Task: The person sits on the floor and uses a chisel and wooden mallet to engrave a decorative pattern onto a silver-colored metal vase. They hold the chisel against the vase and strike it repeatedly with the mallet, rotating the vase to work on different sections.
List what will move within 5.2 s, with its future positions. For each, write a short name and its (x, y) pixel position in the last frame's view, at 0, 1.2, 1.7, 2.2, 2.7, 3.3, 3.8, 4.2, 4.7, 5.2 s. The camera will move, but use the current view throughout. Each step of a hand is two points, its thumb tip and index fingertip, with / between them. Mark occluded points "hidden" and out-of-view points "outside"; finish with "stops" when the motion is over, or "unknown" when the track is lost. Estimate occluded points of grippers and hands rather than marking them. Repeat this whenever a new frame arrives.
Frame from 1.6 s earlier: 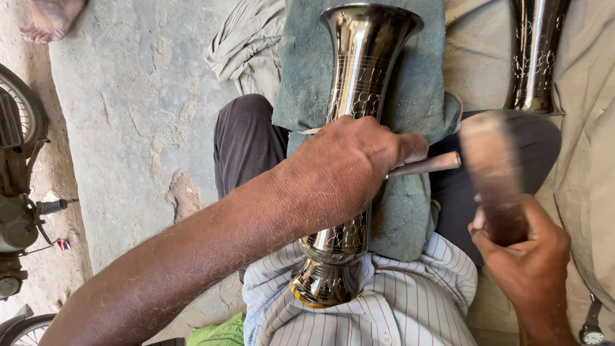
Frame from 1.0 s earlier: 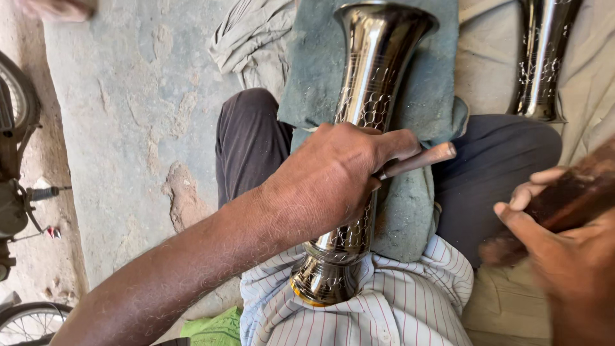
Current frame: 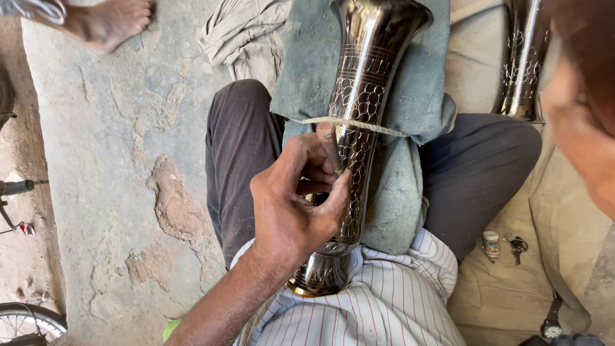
metal chisel: (331, 149) (402, 164) (416, 190) (409, 213) (417, 164) (417, 186) (396, 151) (342, 137) (370, 144) (412, 166)
wooden mallet stick: (588, 43) (488, 183) (484, 238) (477, 251) (536, 209) (555, 237) (595, 189) (477, 37) outside outside
left hand: (349, 173)/(334, 150) (366, 172)/(401, 147) (383, 170)/(430, 172) (398, 182)/(432, 199) (387, 176)/(424, 150) (371, 169)/(422, 170) (360, 175)/(392, 143) (349, 177)/(342, 132) (362, 168)/(378, 122) (369, 184)/(415, 153)
right hand: (491, 108)/(501, 84) (476, 241)/(493, 222) (448, 269)/(465, 253) (441, 270)/(458, 261) (459, 243)/(477, 222) (475, 239)/(491, 227) (541, 182)/(569, 151) (557, 83)/(568, 62) (590, 103)/(604, 92) (562, 233)/(580, 207)

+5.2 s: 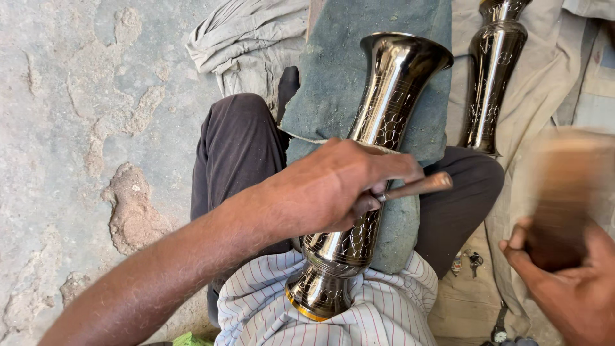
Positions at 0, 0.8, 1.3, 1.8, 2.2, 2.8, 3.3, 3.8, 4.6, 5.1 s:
metal chisel: (415, 187) (431, 199) (427, 214) (421, 212) (413, 181) (354, 151) (287, 151) (295, 162) (409, 174) (411, 211)
wooden mallet stick: (562, 207) (570, 282) (505, 274) (559, 316) (589, 222) (461, 104) (472, 101) (392, 201) (504, 207) (438, 249)
left hand: (373, 203)/(419, 176) (388, 205)/(436, 187) (395, 204)/(450, 201) (388, 205)/(443, 195) (375, 197)/(412, 175) (356, 188)/(355, 147) (320, 175)/(299, 160) (328, 180)/(320, 164) (375, 191)/(410, 159) (402, 195)/(401, 205)
right hand: (520, 248)/(533, 227) (485, 269)/(512, 265) (455, 288)/(481, 280) (497, 281)/(504, 286) (531, 254)/(555, 240) (503, 125)/(510, 82) (458, 179)/(465, 145) (374, 245)/(380, 212) (438, 247)/(454, 226) (412, 276)/(424, 267)

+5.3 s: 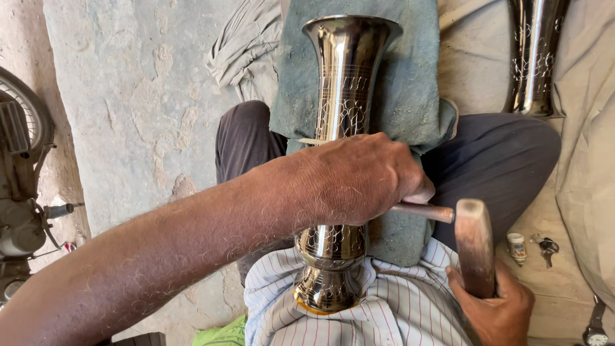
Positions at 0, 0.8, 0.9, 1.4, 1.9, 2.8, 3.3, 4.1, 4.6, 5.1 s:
metal chisel: (420, 210) (416, 195) (416, 192) (416, 201) (399, 164) (330, 152) (324, 155) (325, 116) (292, 121) (311, 158)
wooden mallet stick: (476, 250) (498, 247) (483, 248) (490, 243) (561, 162) outside (527, 158) (441, 276) hidden hidden
engraved silver metal vase: (339, 166) (339, 166) (339, 166) (339, 166) (339, 166) (339, 166) (339, 166) (342, 182) (353, 184) (350, 185)
left hand: (409, 190)/(430, 199) (388, 185)/(447, 177) (378, 187)/(418, 186) (409, 178)/(430, 193) (369, 169)/(396, 149) (344, 181)/(330, 163) (347, 177)/(327, 150) (356, 142)/(342, 124) (319, 136)/(307, 117) (339, 179)/(328, 158)
right hand: (453, 276)/(469, 270) (453, 274)/(470, 268) (450, 275)/(468, 268) (454, 268)/(470, 266) (496, 220)/(507, 214) (511, 95)/(529, 63) (483, 185)/(482, 156) (379, 207)/(372, 140) (373, 245)/(401, 183) (364, 231)/(387, 150)

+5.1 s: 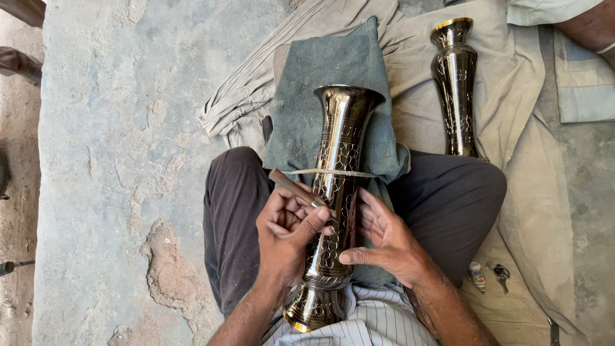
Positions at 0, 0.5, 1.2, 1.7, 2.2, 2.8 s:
metal chisel: (298, 190) (288, 192) (305, 187) (334, 173) (342, 173) (331, 181)
wooden mallet stick: hidden hidden (407, 278) (521, 223) (442, 155) (521, 117)
left hand: (323, 208)/(312, 191) (312, 209)/(301, 191) (319, 209)/(310, 195) (337, 204)/(334, 180) (340, 205)/(335, 188) (337, 213)/(330, 184)
right hand: (345, 257)/(359, 189) (336, 259)/(352, 196) (400, 282)/(408, 228) (479, 241)/(498, 193) (497, 172)/(503, 149) (485, 157)/(492, 147)

